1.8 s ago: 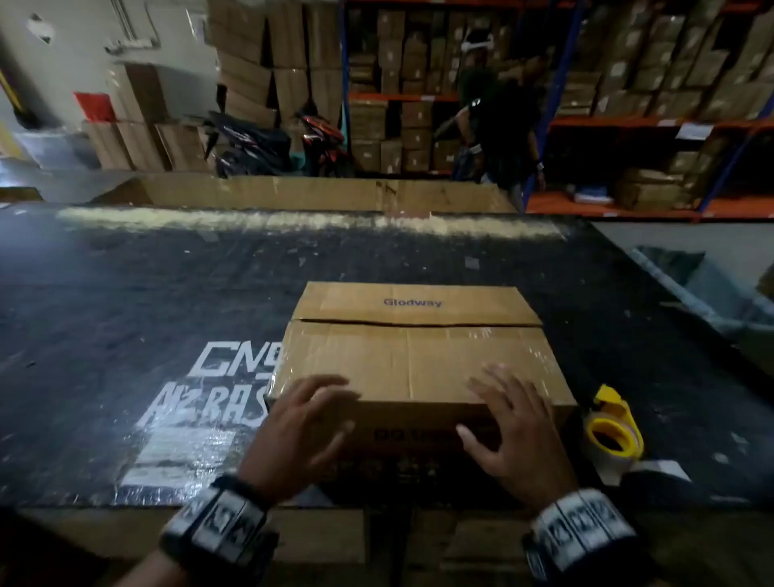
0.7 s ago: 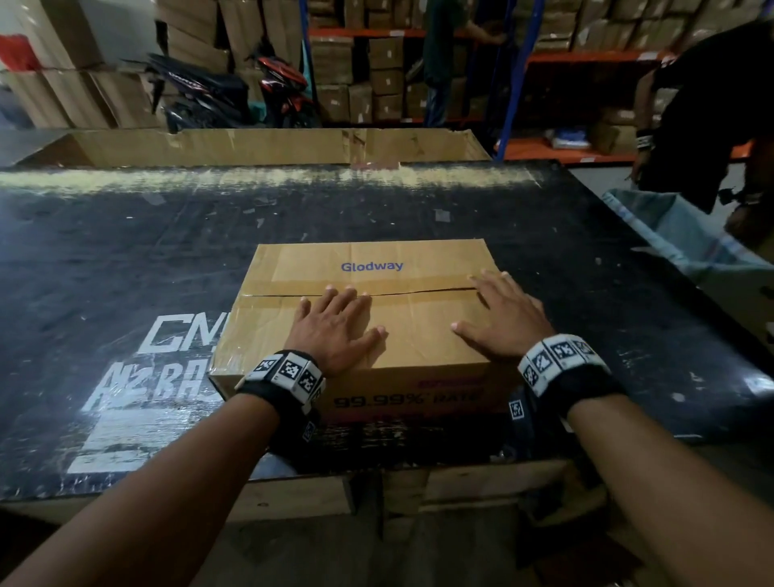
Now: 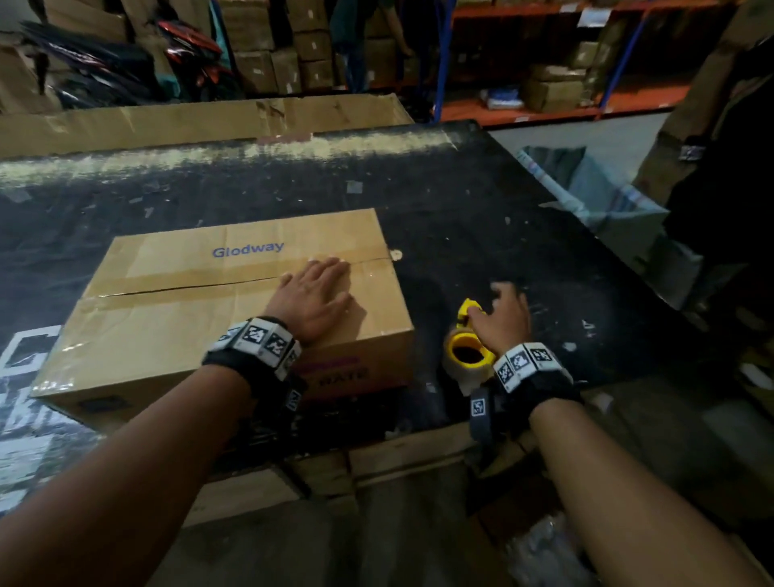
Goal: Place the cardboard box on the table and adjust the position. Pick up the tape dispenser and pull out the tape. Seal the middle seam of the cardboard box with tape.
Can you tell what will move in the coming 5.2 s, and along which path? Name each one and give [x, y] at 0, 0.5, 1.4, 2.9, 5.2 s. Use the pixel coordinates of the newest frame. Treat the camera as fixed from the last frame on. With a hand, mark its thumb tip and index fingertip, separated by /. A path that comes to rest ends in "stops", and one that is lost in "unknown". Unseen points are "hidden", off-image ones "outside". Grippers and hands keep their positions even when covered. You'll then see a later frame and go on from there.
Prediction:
brown Glodway cardboard box: [236, 312] [243, 313] [250, 305] [185, 302] [226, 307]
yellow tape dispenser with tape roll: [468, 345] [482, 310] [337, 211] outside [158, 239]
left hand: [347, 291]/[344, 261] [347, 293]/[344, 261] [233, 295]/[219, 254] [53, 263]/[56, 248] [99, 314]/[108, 270]
right hand: [468, 307]/[490, 288] [478, 312]/[491, 312] [361, 239]/[363, 193] [124, 273]/[109, 222] [244, 266]/[229, 256]

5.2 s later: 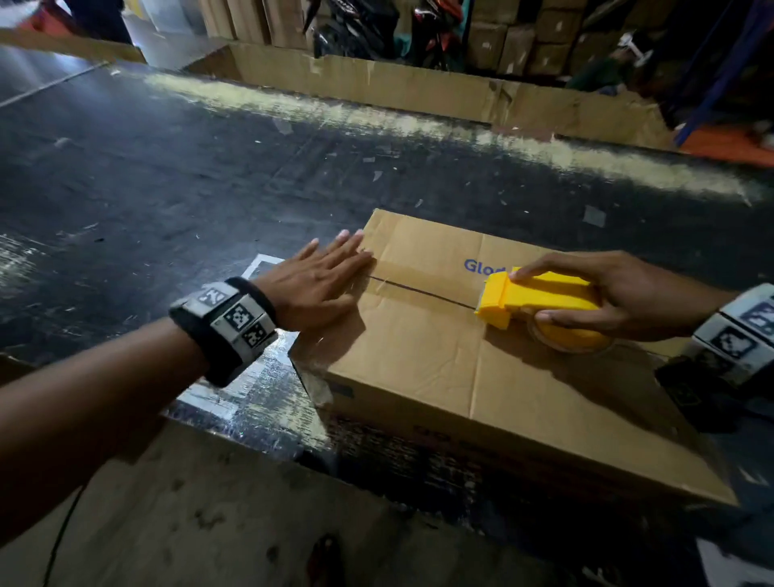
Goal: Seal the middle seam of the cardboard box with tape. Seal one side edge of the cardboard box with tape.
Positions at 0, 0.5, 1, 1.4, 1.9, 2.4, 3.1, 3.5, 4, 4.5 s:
brown Glodway cardboard box: [490, 353] [499, 351] [499, 347] [491, 344] [473, 338] [461, 334] [461, 334] [452, 337] stops
yellow tape dispenser with tape roll: [547, 306] [590, 308] [699, 330] [699, 334] outside outside [716, 480] outside outside [760, 340]
left hand: [359, 298]/[370, 248] [418, 328]/[413, 275] [480, 342]/[468, 276] [600, 388]/[572, 307] [597, 388]/[572, 313] [604, 390]/[580, 314] [728, 427]/[696, 403] outside outside [690, 222]/[711, 216]
right hand: [556, 333]/[518, 297] [594, 328]/[551, 276] [704, 350]/[663, 294] [702, 352]/[649, 299] outside outside [729, 487]/[735, 467] outside outside [738, 334]/outside

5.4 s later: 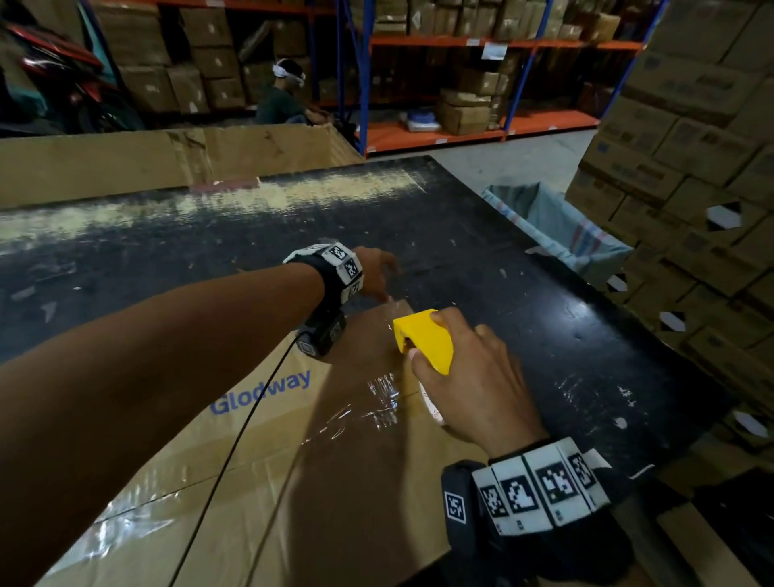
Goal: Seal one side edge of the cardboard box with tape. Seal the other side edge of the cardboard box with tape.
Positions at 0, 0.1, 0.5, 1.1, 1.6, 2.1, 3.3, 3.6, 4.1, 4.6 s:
brown Glodway cardboard box: [266, 460] [266, 460] [250, 464] [242, 461] [249, 460] [271, 525] [297, 487] stops
yellow tape dispenser with tape roll: [427, 351] [428, 351] [424, 352] [571, 553] outside outside outside outside outside outside
left hand: [390, 300]/[397, 277] [391, 288]/[396, 263] [395, 325]/[414, 300] [391, 330]/[411, 302] [389, 332]/[416, 303] [530, 529]/[553, 466] outside [151, 543]/[182, 448] outside/[14, 326] [84, 365]/[109, 342]
right hand: [412, 348]/[432, 318] [413, 347]/[433, 319] [409, 347]/[429, 315] [557, 578]/[561, 484] outside outside outside unknown

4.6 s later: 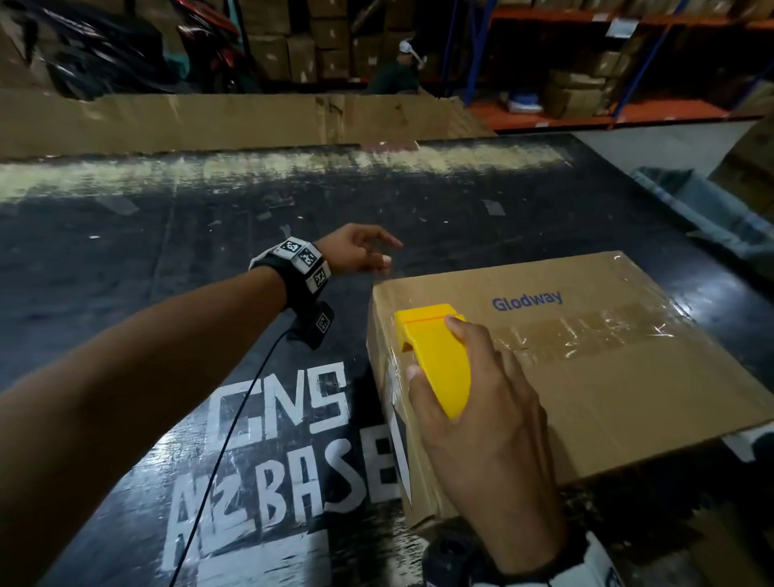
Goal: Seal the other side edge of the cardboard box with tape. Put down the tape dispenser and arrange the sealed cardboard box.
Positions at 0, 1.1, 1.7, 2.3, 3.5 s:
brown Glodway cardboard box: [556, 369] [554, 371] [575, 398] [596, 400] [664, 397]
yellow tape dispenser with tape roll: [435, 359] outside outside outside [737, 415]
left hand: [387, 262]/[396, 249] [403, 307]/[417, 293] [441, 360]/[463, 322] [577, 537]/[570, 451] outside
right hand: [412, 362]/[445, 313] outside outside/[563, 577] outside/[712, 543] [748, 402]/[750, 377]

